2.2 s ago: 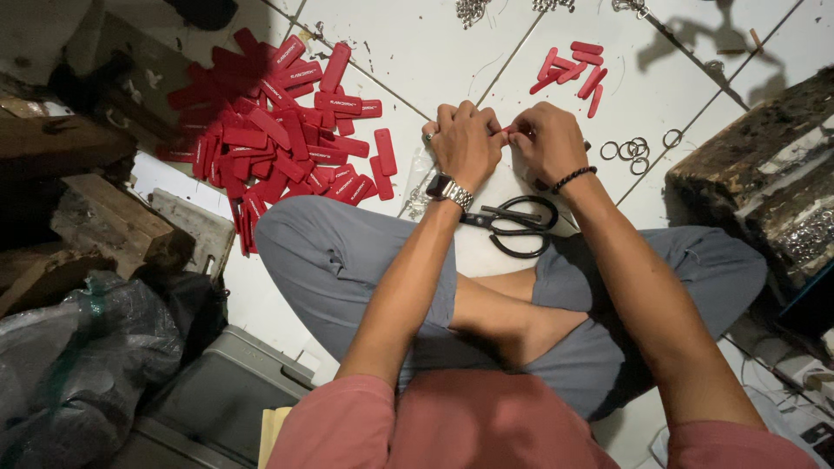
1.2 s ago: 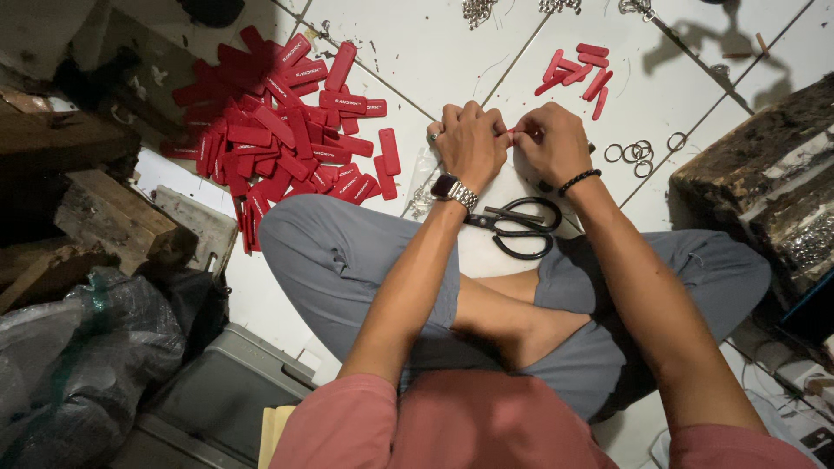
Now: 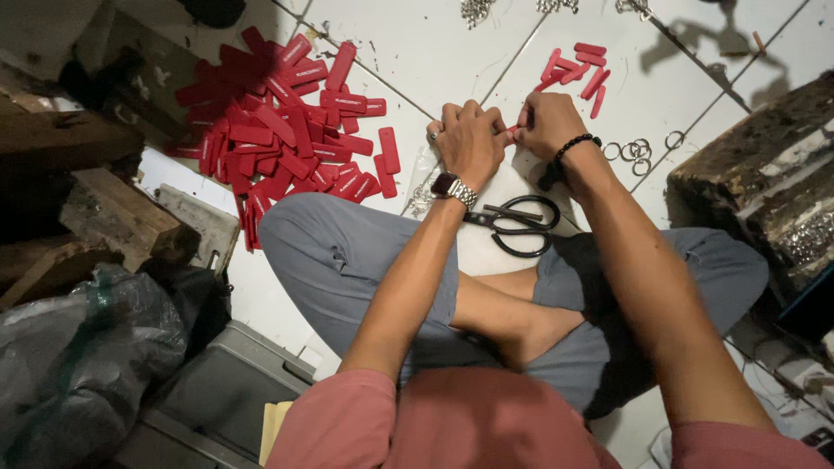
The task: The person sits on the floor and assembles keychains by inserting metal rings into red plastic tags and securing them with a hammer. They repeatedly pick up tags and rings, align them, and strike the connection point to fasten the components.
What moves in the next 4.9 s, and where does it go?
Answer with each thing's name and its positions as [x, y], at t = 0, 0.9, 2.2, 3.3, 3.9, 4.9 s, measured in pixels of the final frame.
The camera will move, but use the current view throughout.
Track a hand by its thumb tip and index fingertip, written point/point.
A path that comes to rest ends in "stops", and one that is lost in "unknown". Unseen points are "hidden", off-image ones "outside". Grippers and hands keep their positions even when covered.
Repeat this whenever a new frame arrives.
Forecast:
left hand: [507, 135]/[498, 136] [510, 135]/[501, 134] [508, 147]/[516, 134] stops
right hand: [519, 137]/[525, 127] [523, 135]/[532, 126] [522, 143]/[527, 132] [535, 135]/[538, 124] [520, 138]/[536, 127] [524, 209]/[531, 198]

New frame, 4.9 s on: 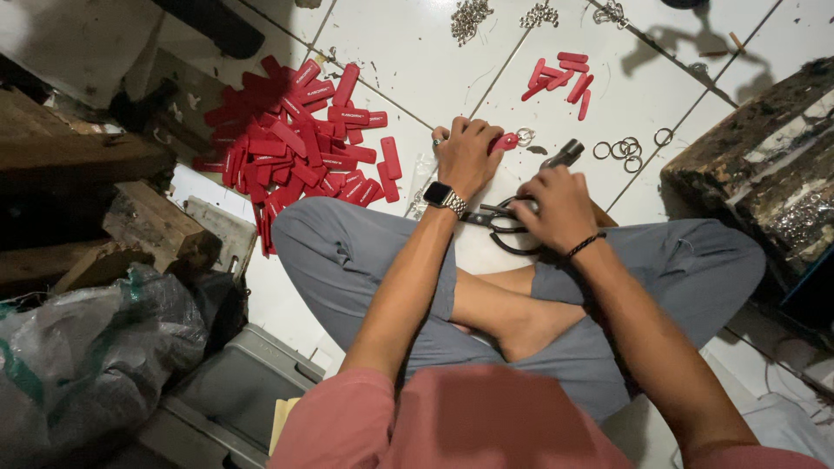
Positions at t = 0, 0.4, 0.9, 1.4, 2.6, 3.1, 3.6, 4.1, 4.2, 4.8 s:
hammer with wooden handle: [572, 173] [572, 173] [572, 173] [572, 173] [572, 173] [563, 184] [589, 161] [546, 165] [547, 163] [560, 152]
metal punch rod: [500, 208] [504, 204] [525, 170] [482, 134] [505, 143] [511, 142] [515, 140] hidden hidden hidden
left hand: [500, 152]/[501, 135] [485, 137]/[485, 134] [511, 174]/[524, 159] [497, 135]/[498, 132] [507, 146]/[517, 142] [514, 143]/[516, 143] [518, 146]/[518, 140] [512, 145]/[515, 145] [511, 144]/[515, 144] [514, 148]/[517, 136]
right hand: [517, 206]/[523, 195] [516, 213]/[521, 210] [531, 175]/[530, 173] [521, 146]/[523, 130] [515, 146]/[518, 137] [561, 201]/[576, 190] [586, 189]/[589, 190] [545, 188]/[559, 193] [547, 187]/[561, 193] [556, 174]/[573, 181]

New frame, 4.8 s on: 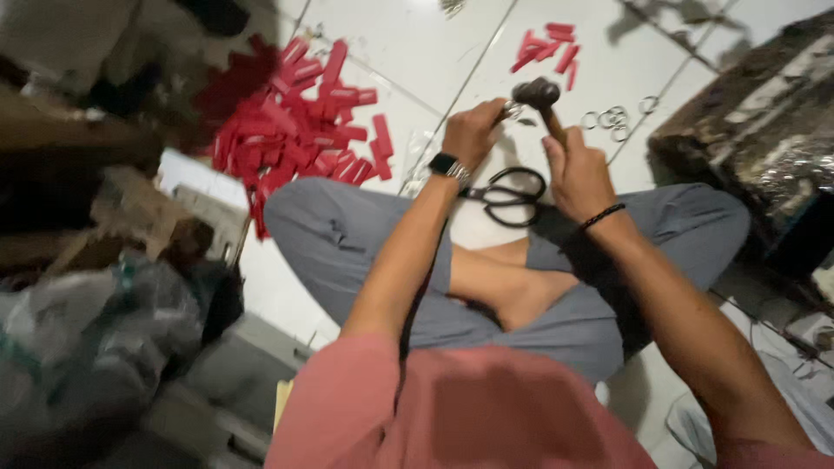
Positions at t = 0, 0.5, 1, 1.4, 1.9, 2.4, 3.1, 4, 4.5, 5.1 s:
red tag with metal key ring: [503, 115] [503, 115] [496, 118] [495, 114] [500, 126] [513, 170] [520, 173] [520, 187] [502, 192] [474, 58]
hammer with wooden handle: [550, 119] [572, 134] [564, 141] stops
metal punch rod: hidden [451, 93] [471, 137] [485, 168] stops
left hand: [505, 119]/[507, 106] [467, 89]/[470, 92] [498, 141]/[499, 132] [489, 103]/[491, 106] [501, 114]/[505, 115] [509, 161]/[515, 163] [518, 173]/[517, 174] [522, 175]/[524, 173] [510, 160]/[517, 162] [432, 122]/[433, 113]
right hand: [546, 140]/[563, 148] [565, 147]/[584, 154] [564, 159]/[579, 150] [561, 159]/[576, 153] [563, 156]/[581, 145] [529, 155]/[521, 162] [534, 161]/[528, 164] [533, 155]/[524, 156] [505, 191]/[496, 197] [483, 68]/[476, 88]

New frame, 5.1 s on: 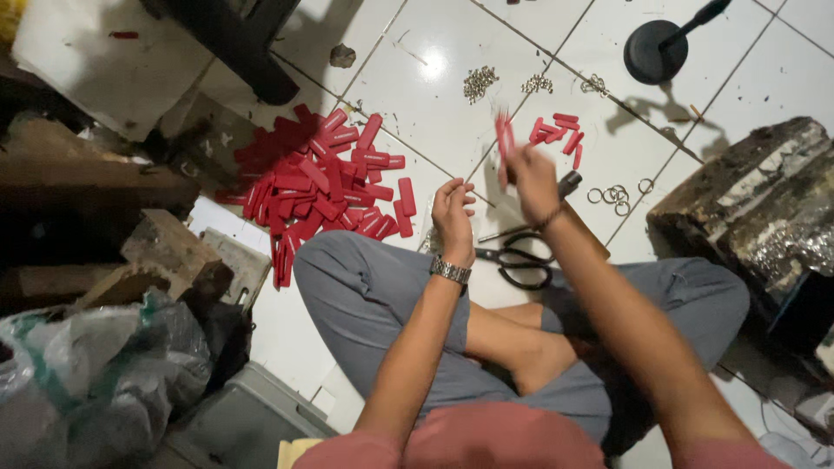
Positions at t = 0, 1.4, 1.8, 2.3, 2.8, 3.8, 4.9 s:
red plastic tag: hidden hidden hidden hidden [420, 169] [525, 234] [529, 244]
left hand: [462, 189]/[463, 181] [415, 174]/[420, 168] [335, 163]/[334, 156] [363, 169]/[369, 153] [420, 171]/[411, 173] [530, 240]/[519, 240] [523, 249]/[529, 247]
right hand: [510, 147]/[503, 163] [559, 221]/[557, 214] [555, 218]/[554, 212] [558, 220]/[553, 216] [560, 219]/[554, 215] [550, 232]/[544, 233] [537, 243]/[533, 225]

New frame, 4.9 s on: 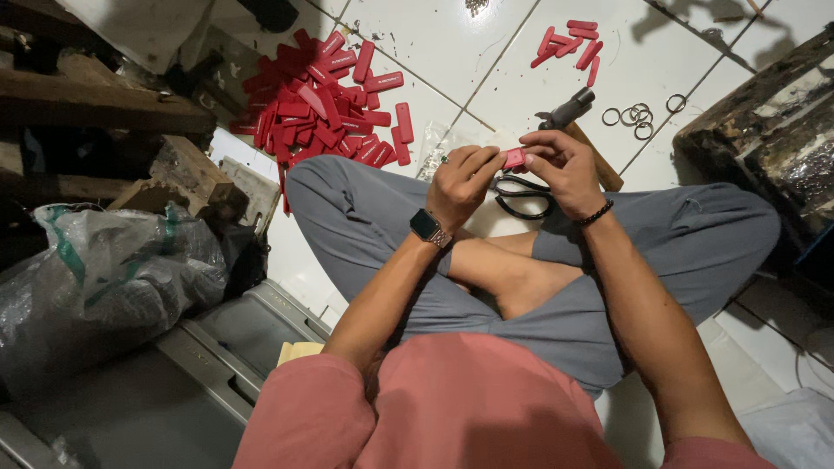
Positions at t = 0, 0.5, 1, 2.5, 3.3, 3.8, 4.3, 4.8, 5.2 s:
red plastic tag: [512, 158] [505, 156] [489, 145] hidden hidden hidden [500, 164] [502, 161] [504, 158]
red plastic tag: hidden hidden hidden hidden hidden [298, 86] [519, 157] stops
left hand: [500, 160]/[506, 157] [500, 165]/[502, 154] [487, 147]/[491, 144] [292, 97]/[284, 91] [294, 98]/[285, 96] [282, 71]/[294, 83] [497, 163]/[503, 148] [497, 156]/[499, 146] [506, 159]/[508, 145]
right hand: [525, 159]/[522, 140] [508, 161]/[502, 148] [511, 160]/[510, 134] [505, 163]/[500, 149] [500, 168]/[498, 154] [507, 168]/[506, 157] [516, 161]/[515, 158] stops

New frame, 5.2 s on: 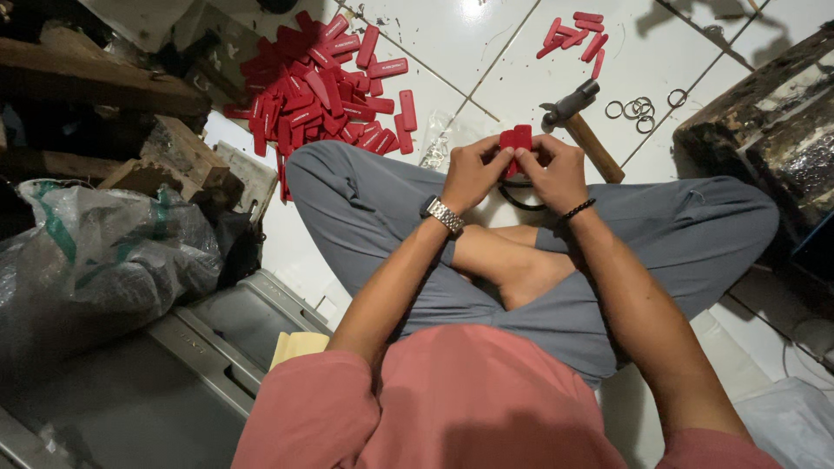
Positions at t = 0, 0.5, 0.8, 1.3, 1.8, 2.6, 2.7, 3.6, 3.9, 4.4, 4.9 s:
red plastic tag: [508, 150] [507, 143] [502, 149] [492, 140] [393, 71] hidden hidden hidden hidden hidden hidden
red plastic tag: [523, 145] [512, 141] [527, 140] [539, 144] [522, 139] [522, 126] [518, 127] [514, 129] [496, 121] stops
left hand: [511, 151]/[512, 137] [509, 156]/[514, 136] [506, 142]/[515, 136] [487, 133]/[497, 130] [397, 74]/[396, 70] [517, 134]/[514, 119] [518, 136]/[513, 119] [519, 139]/[518, 121] [497, 120]/[500, 106] [496, 125]/[500, 118] [498, 126]/[500, 123]
right hand: [518, 150]/[522, 149] [512, 158]/[513, 145] [526, 144]/[524, 148] [544, 142]/[530, 149] [527, 139]/[523, 154] [522, 135]/[526, 133] [522, 137]/[522, 134] [522, 145]/[520, 143] [508, 148]/[510, 144] [515, 156]/[515, 154] [516, 157]/[514, 155]

